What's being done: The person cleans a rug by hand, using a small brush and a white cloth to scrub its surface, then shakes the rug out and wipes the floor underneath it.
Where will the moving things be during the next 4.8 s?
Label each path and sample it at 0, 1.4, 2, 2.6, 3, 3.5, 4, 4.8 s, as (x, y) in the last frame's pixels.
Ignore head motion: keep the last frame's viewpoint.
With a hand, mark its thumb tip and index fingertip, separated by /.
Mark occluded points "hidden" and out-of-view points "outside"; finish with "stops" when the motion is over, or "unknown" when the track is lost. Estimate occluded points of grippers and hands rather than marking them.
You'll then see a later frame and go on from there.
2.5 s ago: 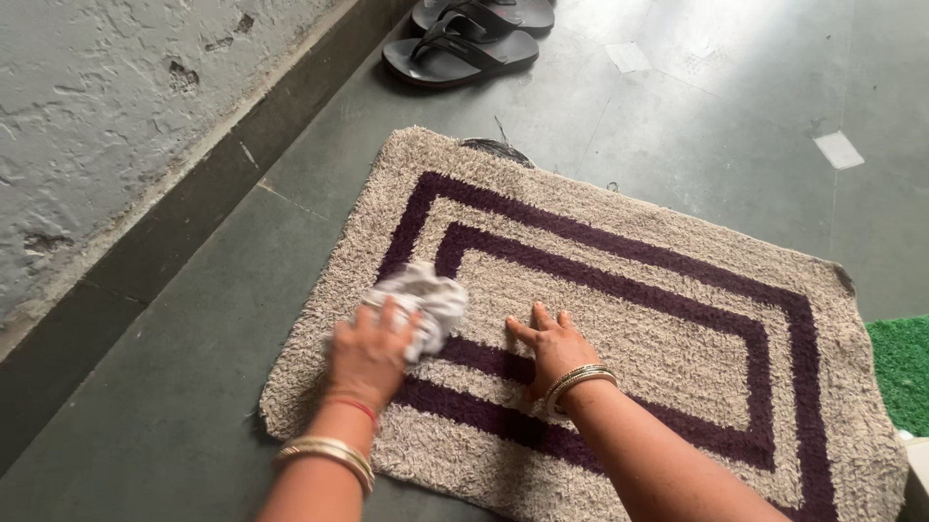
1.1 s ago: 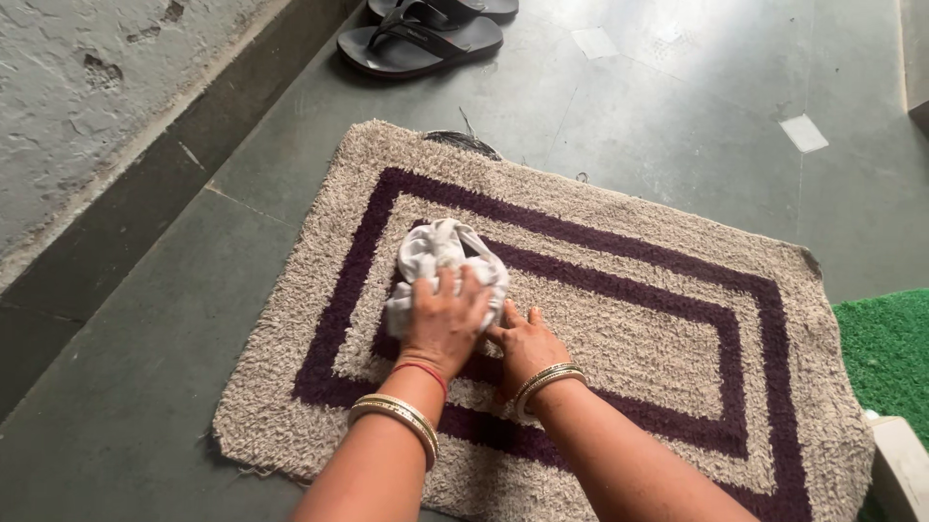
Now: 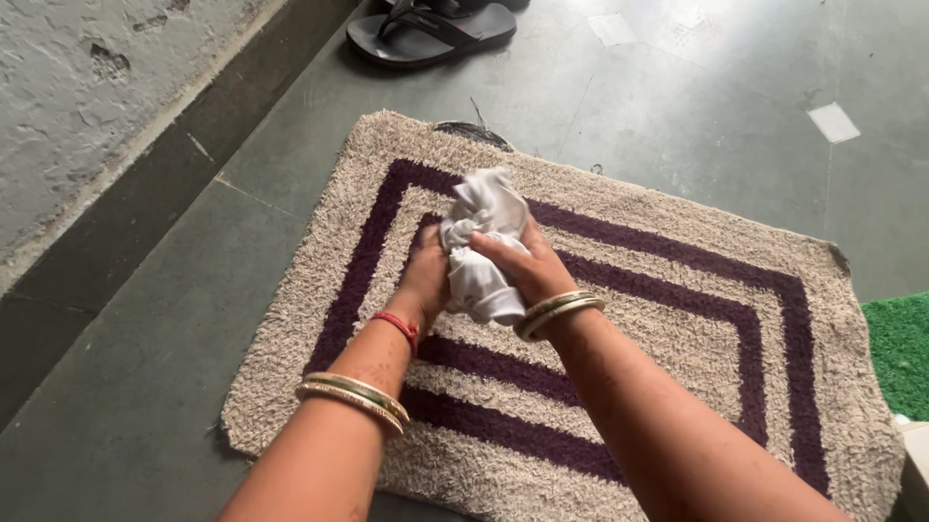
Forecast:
white cloth: (485, 244) (562, 215) (471, 212) (397, 222) (458, 153) (463, 191) (474, 215) (514, 227)
left hand: (455, 238)/(463, 228) (459, 355)/(401, 248) (450, 358)/(400, 250) (451, 359)/(401, 259) (452, 354)/(400, 249) stops
right hand: (472, 239)/(477, 206) (556, 254)/(553, 224) (497, 257)/(488, 224) (427, 254)/(409, 234) (468, 200)/(458, 162) (489, 227)/(482, 206) (475, 258)/(473, 238) (511, 263)/(515, 226)

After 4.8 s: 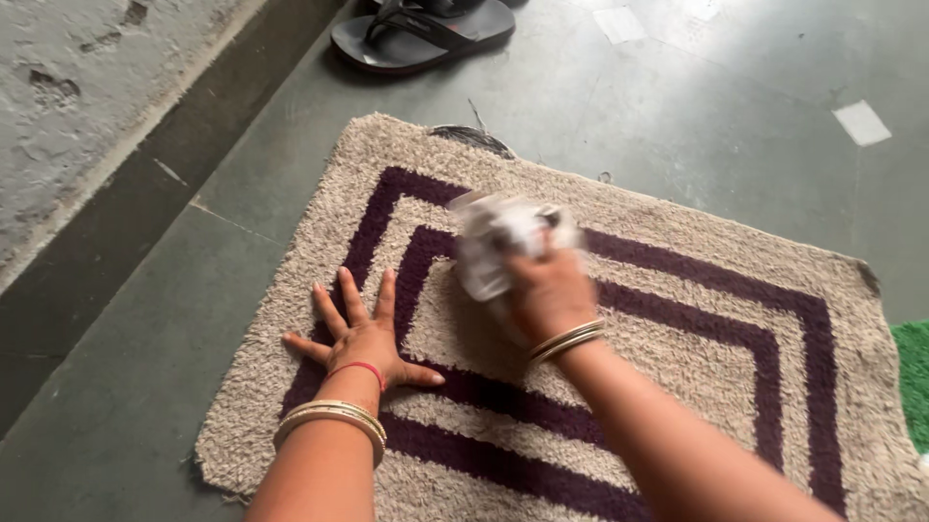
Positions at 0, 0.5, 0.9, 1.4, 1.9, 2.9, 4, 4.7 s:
white cloth: (508, 242) (621, 266) (499, 308) (624, 355) (589, 387) (653, 453) (645, 486) (580, 425)
left hand: (444, 386)/(387, 271) (446, 390)/(388, 271) (446, 384)/(393, 280) (456, 380)/(431, 332) (487, 406)/(461, 355) (488, 418)/(446, 360) (570, 478)/(522, 396) (573, 482)/(521, 398)
right hand: (506, 282)/(509, 242) (614, 299)/(621, 270) (500, 355)/(504, 310) (610, 400)/(630, 352) (590, 443)/(599, 403) (663, 514)/(653, 496) outside/(632, 499) (595, 484)/(592, 465)

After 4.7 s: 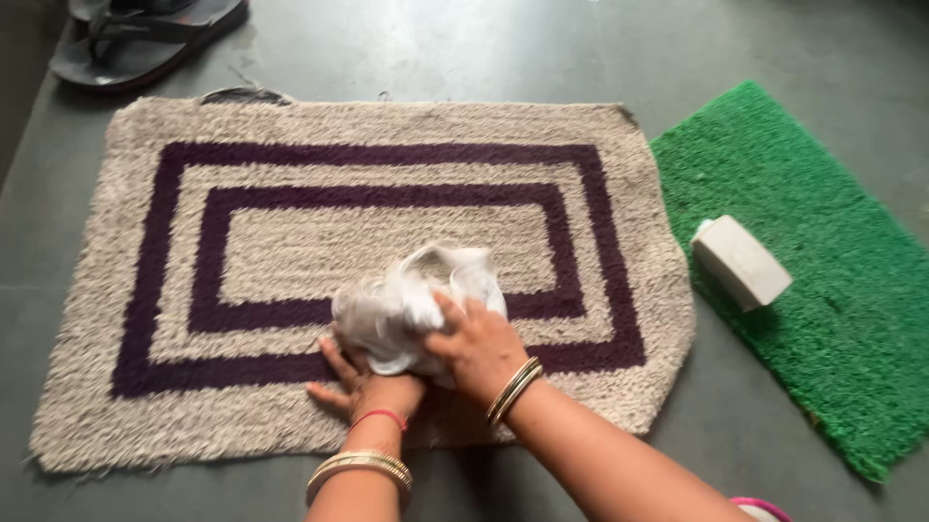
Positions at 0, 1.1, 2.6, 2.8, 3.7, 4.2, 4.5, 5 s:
white cloth: (412, 307) (699, 235) (681, 295) (575, 329) (628, 258) (532, 247) (630, 204) (512, 207)
left hand: (435, 357)/(372, 313) (639, 398)/(665, 359) (576, 410)/(522, 308) (564, 409)/(525, 314) (499, 303)/(468, 246) (496, 317)/(445, 230) stops
right hand: (441, 347)/(432, 333) (725, 266)/(711, 214) (666, 342)/(657, 305) (587, 394)/(579, 378) (637, 311)/(630, 280) (532, 313)/(506, 274) (644, 253)/(626, 225) (529, 253)/(519, 249)

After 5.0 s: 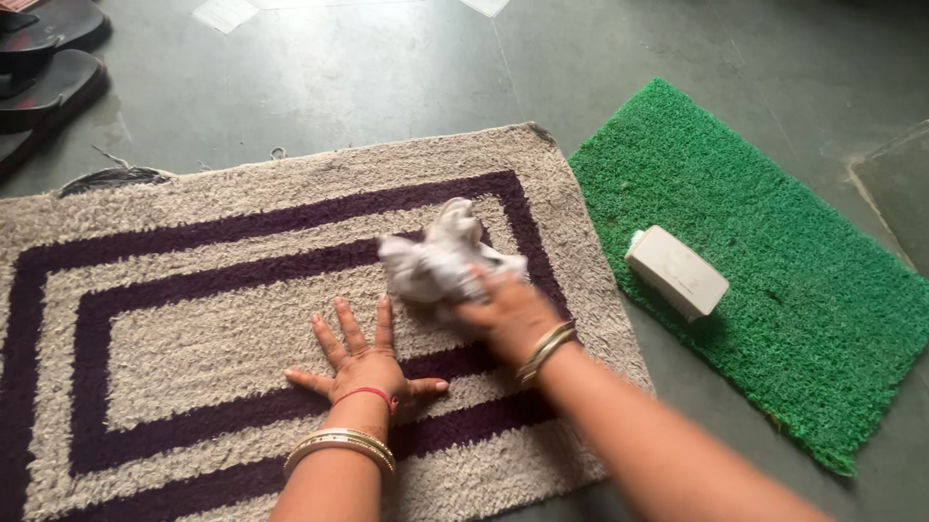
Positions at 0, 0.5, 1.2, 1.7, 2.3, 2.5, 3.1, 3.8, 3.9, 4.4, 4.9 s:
white cloth: (447, 261) (442, 230) (502, 168) (417, 232) (460, 164) (388, 218) (515, 145) (521, 183) (538, 191) (594, 264) (564, 348)
left hand: (451, 391)/(382, 297) (428, 385)/(386, 302) (406, 337)/(349, 245) (398, 336)/(331, 256) (403, 329)/(332, 259) (400, 337)/(333, 259) (404, 333)/(332, 261) (400, 335)/(329, 255) (399, 337)/(329, 255) (395, 363)/(378, 321) (441, 475)/(432, 432)
right hand: (473, 307)/(462, 305) (442, 277)/(425, 272) (497, 224)/(487, 178) (429, 277)/(399, 264) (469, 197)/(427, 165) (399, 259)/(347, 258) (514, 195)/(514, 160) (537, 259)/(516, 236) (552, 271)/(527, 243) (595, 347)/(574, 309) (583, 402)/(554, 389)

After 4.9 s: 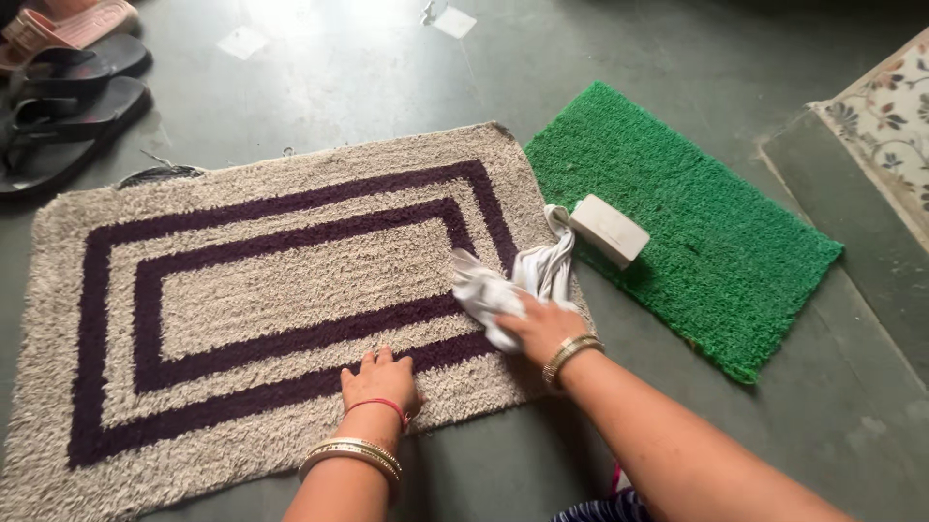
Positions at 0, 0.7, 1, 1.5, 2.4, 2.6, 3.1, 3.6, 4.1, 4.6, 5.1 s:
white cloth: (508, 287) (478, 235) (453, 277) (445, 286) (509, 353) (393, 265) (516, 317) (357, 260) (395, 243) (490, 280) (274, 270)
left hand: (412, 387)/(405, 360) (479, 303)/(441, 300) (455, 306)/(430, 301) (460, 291)/(396, 258) (507, 368)/(522, 372) (394, 297)/(404, 278) (516, 338)/(542, 313) (353, 293)/(364, 272) (401, 251)/(368, 275) (458, 302)/(468, 299) (294, 284)/(275, 313)
right hand: (524, 327)/(503, 322) (555, 197)/(563, 184) (547, 269)/(562, 246) (541, 267)/(542, 253) (533, 271)/(535, 264) (537, 275)/(536, 265) (543, 275)/(536, 267) (545, 279)/(537, 268) (548, 280)/(535, 269) (552, 278)/(543, 274) (548, 281)/(547, 278)

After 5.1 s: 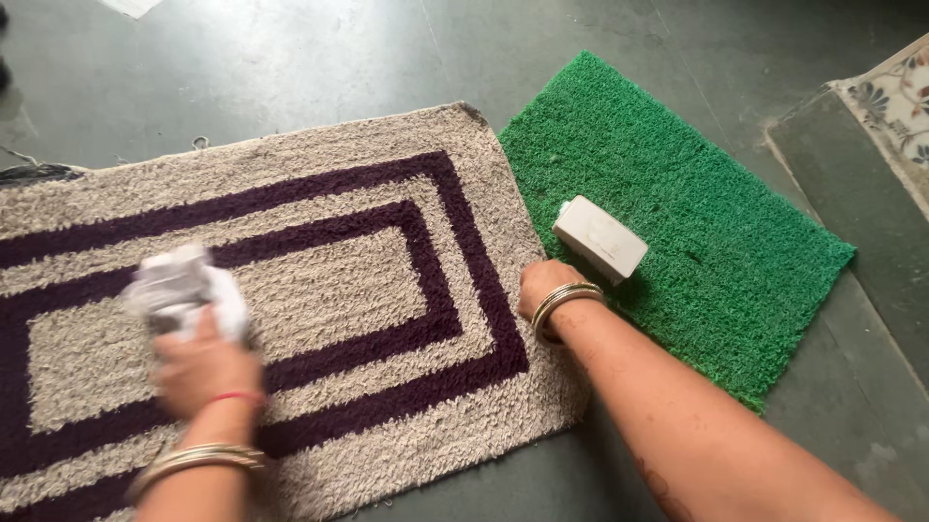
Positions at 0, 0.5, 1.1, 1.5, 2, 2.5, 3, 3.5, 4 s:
white cloth: (189, 294) (480, 295) (244, 290) (496, 289) (415, 320) (553, 306) (448, 349) (475, 266) (510, 244)
left hand: (214, 313)/(193, 345) (464, 339)/(478, 329) (274, 313)/(257, 329) (505, 351)/(496, 282) (428, 420)/(402, 338) (423, 444)/(390, 323) (417, 442)/(385, 321) (418, 444)/(384, 327) (396, 413)/(371, 306)
right hand: (532, 304)/(530, 298) (532, 306)/(530, 289) (534, 317)/(520, 301) (526, 302)/(525, 294) (426, 373)/(426, 313) (589, 340)/(568, 299) (456, 408)/(440, 365) (490, 309)/(477, 280) (530, 299)/(516, 265)

